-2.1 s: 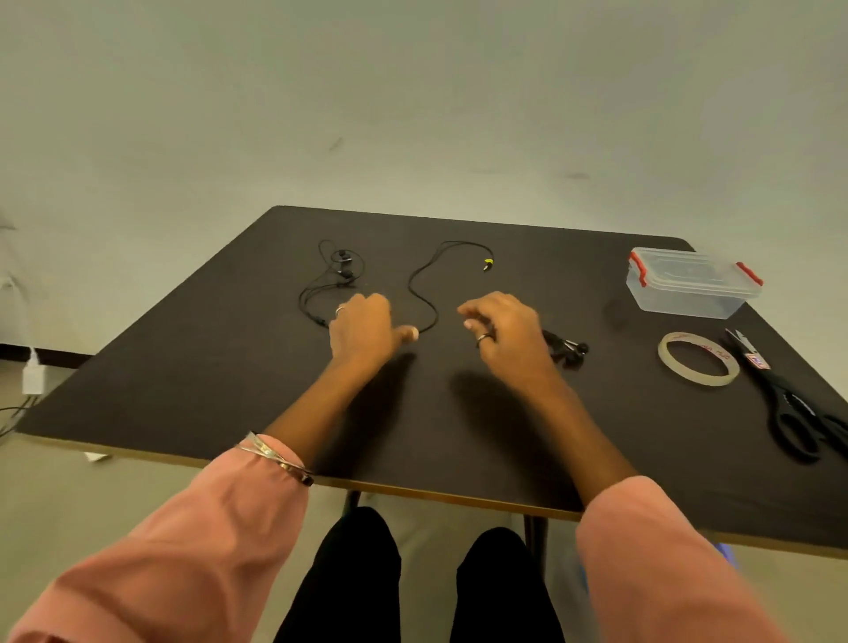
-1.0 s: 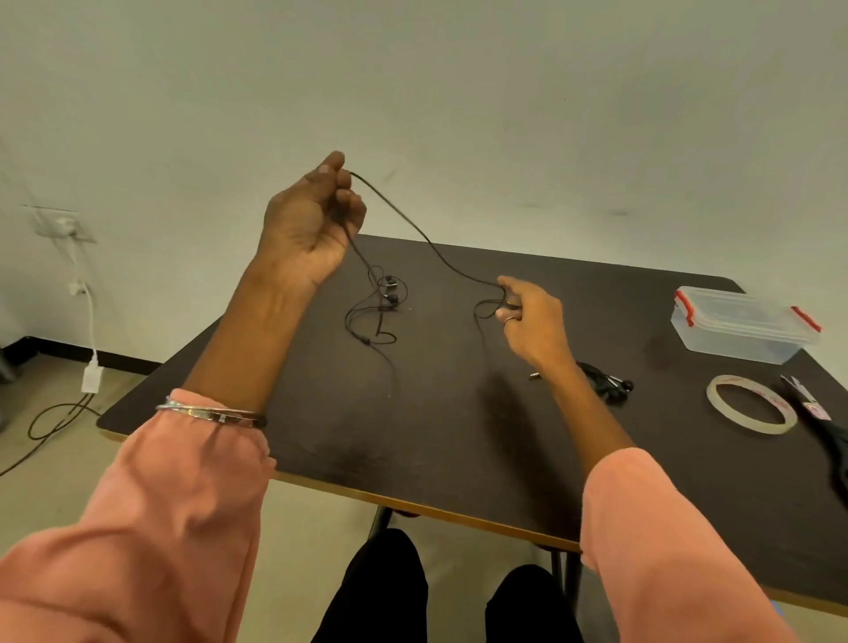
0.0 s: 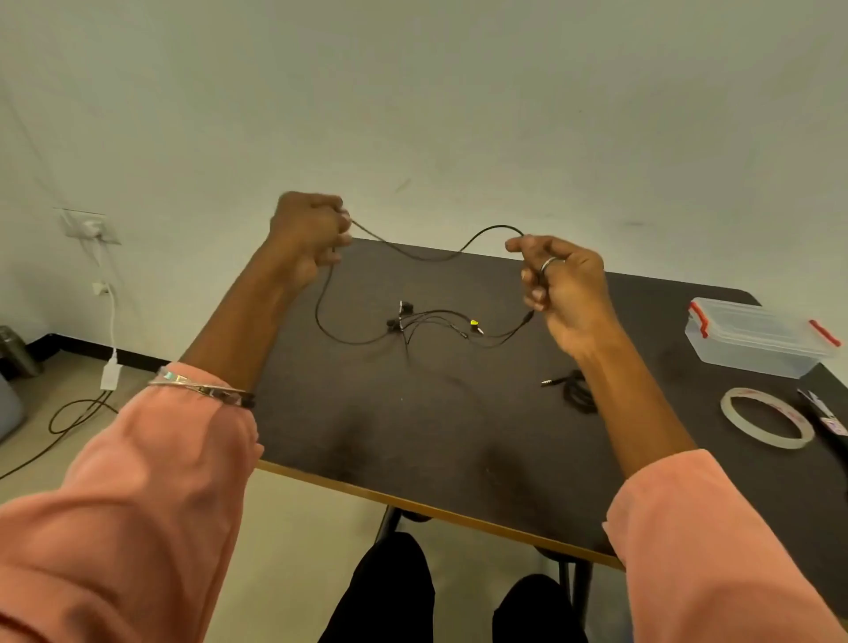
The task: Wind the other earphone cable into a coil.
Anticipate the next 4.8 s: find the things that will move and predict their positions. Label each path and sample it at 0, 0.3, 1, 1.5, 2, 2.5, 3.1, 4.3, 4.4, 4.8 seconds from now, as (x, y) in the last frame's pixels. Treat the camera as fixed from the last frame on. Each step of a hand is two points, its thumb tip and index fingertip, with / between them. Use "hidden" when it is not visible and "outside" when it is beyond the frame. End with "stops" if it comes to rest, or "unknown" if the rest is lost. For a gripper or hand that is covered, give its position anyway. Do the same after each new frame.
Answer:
black earphones with yellow plug: (427, 285) (425, 286) (408, 271) (412, 263) (437, 266) (438, 306) (451, 304) (438, 309) (443, 311) (467, 304)
left hand: (345, 226)/(348, 208) (406, 199)/(422, 212) (327, 130)/(344, 141) (264, 101)/(287, 98) (368, 172)/(383, 199) (445, 213)/(449, 241) (449, 272)/(448, 288) (431, 318)/(428, 326) (437, 317)/(436, 327) (421, 304)/(422, 314)
right hand: (523, 241)/(506, 251) (488, 197)/(474, 214) (476, 278)/(463, 282) (500, 303)/(486, 308) (558, 282)/(554, 277) (471, 242)/(458, 248) (448, 305)/(457, 266) (442, 336)/(438, 313) (447, 325)/(444, 322) (516, 292)/(507, 295)

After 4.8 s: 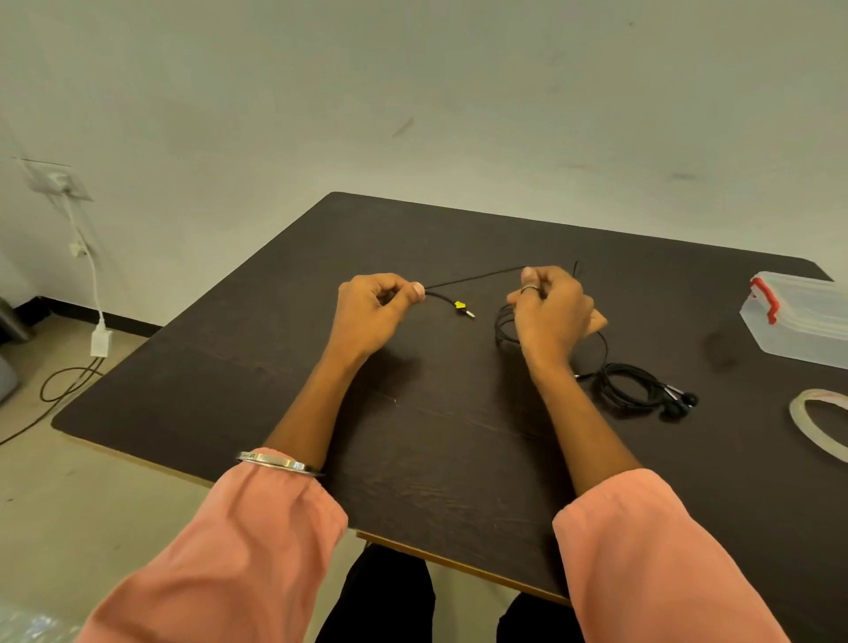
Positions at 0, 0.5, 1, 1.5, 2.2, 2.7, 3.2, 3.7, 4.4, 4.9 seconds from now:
black earphones with yellow plug: (477, 281) (442, 302) (475, 282) (462, 276) (457, 276) (458, 286) (482, 286) (481, 284) (461, 312) (410, 307)
left hand: (419, 282)/(421, 294) (434, 294)/(432, 307) (403, 266)/(417, 287) (421, 280)/(432, 306) (429, 304)/(445, 310) (431, 308)/(450, 303) (420, 285)/(434, 273) (418, 301)/(417, 271) (458, 336)/(478, 313) (400, 274)/(411, 258)
right hand: (539, 268)/(527, 271) (454, 290)/(447, 292) (500, 286)/(518, 252) (492, 271)/(476, 268) (451, 282)/(458, 248) (486, 284)/(472, 274) (443, 311)/(439, 315) (429, 316)/(430, 325) (469, 278)/(471, 283) (420, 335)/(427, 345)

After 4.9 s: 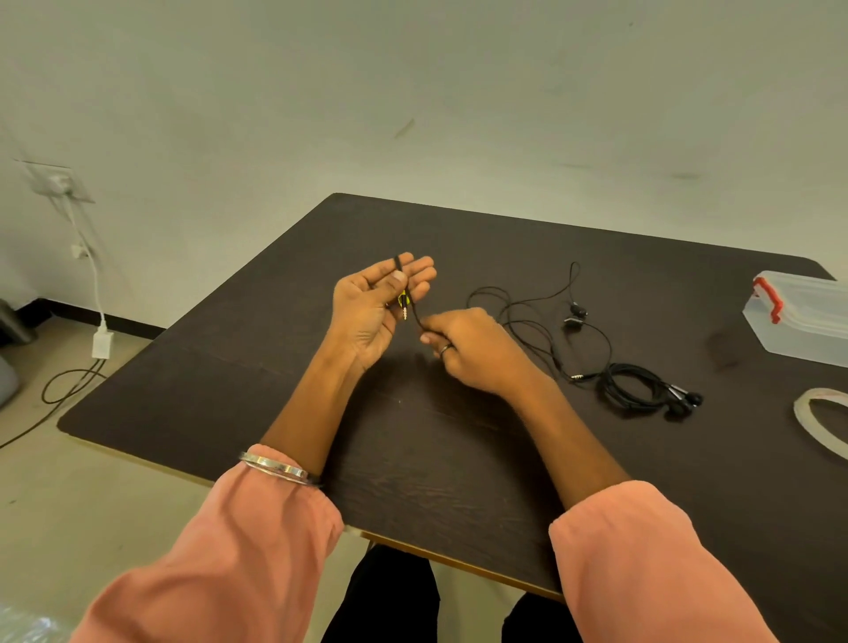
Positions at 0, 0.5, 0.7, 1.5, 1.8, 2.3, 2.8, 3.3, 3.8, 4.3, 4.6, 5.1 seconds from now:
black earphones with yellow plug: (413, 308) (431, 307) (453, 326) (394, 299) (397, 305) (457, 327) (427, 303) (391, 304) (449, 328) (436, 297) (393, 288) (421, 301)
left hand: (404, 275)/(414, 259) (431, 307)/(441, 284) (455, 324)/(480, 313) (383, 270)/(400, 261) (394, 281)/(402, 270) (457, 328)/(483, 310) (432, 285)/(453, 283) (389, 273)/(395, 265) (450, 316)/(477, 312) (426, 279)/(457, 278) (388, 273)/(403, 260) (421, 299)/(441, 299)
right hand: (424, 335)/(431, 345) (447, 301)/(447, 304) (462, 292)/(461, 293) (410, 351)/(417, 358) (409, 340)/(416, 345) (468, 282)/(467, 284) (461, 301)/(456, 308) (411, 343)/(413, 344) (460, 290)/(464, 295) (462, 297)/(463, 316) (419, 347)/(425, 350) (441, 312)/(434, 301)

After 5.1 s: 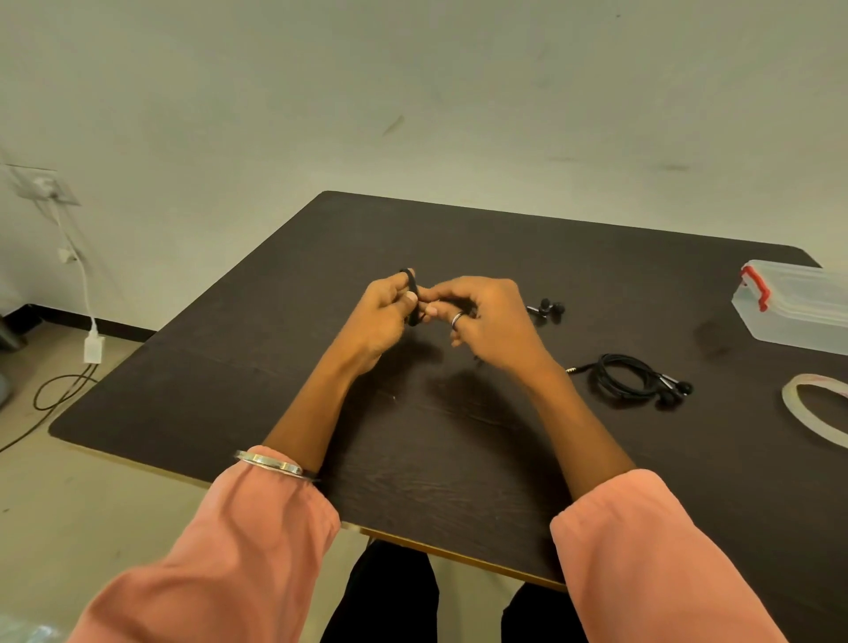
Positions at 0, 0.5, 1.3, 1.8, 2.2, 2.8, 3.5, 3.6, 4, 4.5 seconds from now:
black earphones with yellow plug: (413, 297) (444, 320) (422, 300) (377, 267) (358, 267) (400, 288) (446, 322) (442, 319) (429, 303) (433, 310)
left hand: (413, 295)/(433, 294) (446, 310)/(469, 320) (406, 266)/(432, 290) (352, 249)/(385, 241) (350, 255)/(360, 242) (397, 284)/(416, 272) (442, 289)/(462, 318) (438, 280)/(454, 313) (413, 263)/(431, 286) (423, 265)/(439, 291)
right hand: (434, 307)/(426, 296) (453, 289)/(458, 286) (453, 294)/(453, 304) (436, 305)/(436, 315) (435, 313)/(439, 312) (436, 310)/(440, 313) (481, 282)/(462, 280) (476, 289)/(456, 281) (442, 302)/(436, 290) (447, 298)/(423, 308)

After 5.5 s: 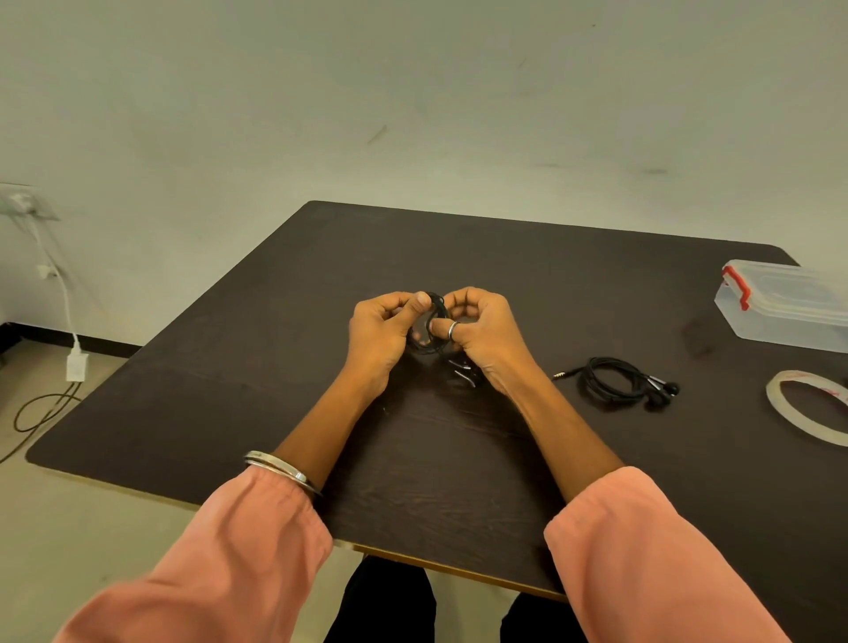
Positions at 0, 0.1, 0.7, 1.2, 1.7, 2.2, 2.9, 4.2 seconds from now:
black earphones with yellow plug: (431, 325) (432, 324) (435, 315) (410, 305) (419, 305) (430, 305) (456, 332) (492, 384)
left hand: (425, 292)/(432, 303) (425, 290)/(432, 303) (424, 300)/(424, 307) (401, 283)/(405, 292) (409, 283)/(417, 293) (414, 290)/(423, 306) (445, 322)/(455, 320) (489, 361)/(476, 361)
right hand: (430, 323)/(436, 309) (429, 319)/(439, 301) (444, 289)/(439, 281) (446, 334)/(433, 304) (516, 319)/(513, 331) (440, 313)/(440, 290) (468, 323)/(475, 304) (509, 367)/(520, 374)

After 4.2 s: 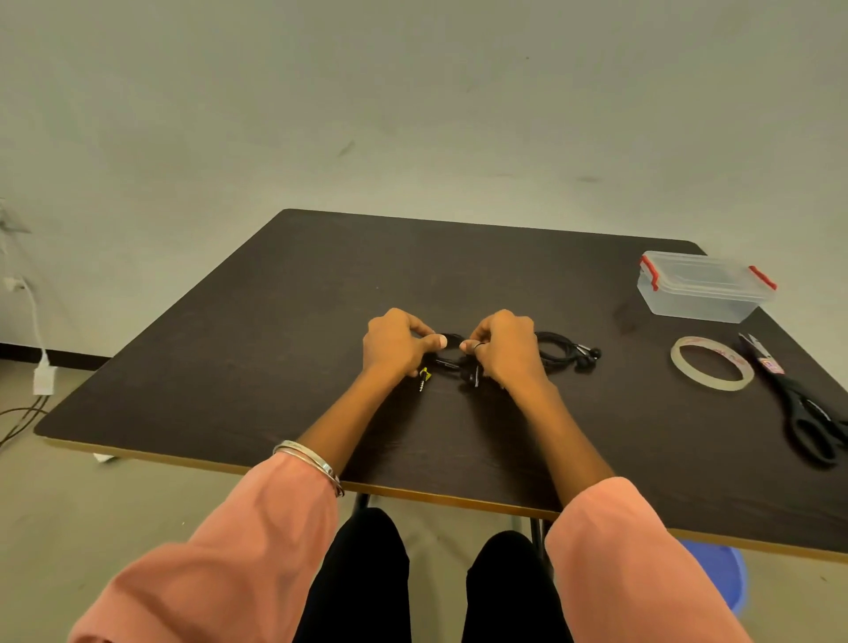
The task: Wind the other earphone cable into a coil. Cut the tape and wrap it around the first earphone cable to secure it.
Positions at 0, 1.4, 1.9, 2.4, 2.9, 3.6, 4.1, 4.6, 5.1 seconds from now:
roll of clear tape: (712, 363) (667, 349) (660, 355) (656, 354) (657, 357) (690, 364) (684, 376) (718, 374) (719, 383)
left hand: (446, 336)/(435, 338) (642, 352)/(642, 338) (649, 355)/(647, 354) (635, 347)/(633, 345) (632, 350)/(629, 352) (640, 352)/(631, 360) (627, 360)/(617, 364) (628, 361)/(616, 366) (633, 371)/(629, 365)
right hand: (463, 341)/(473, 347) (672, 363)/(664, 354) (656, 360)/(652, 352) (651, 376)/(641, 353) (660, 377)/(649, 361) (666, 363)/(680, 372) (670, 401)/(673, 378) (674, 381)/(703, 386) (693, 386)/(721, 359)

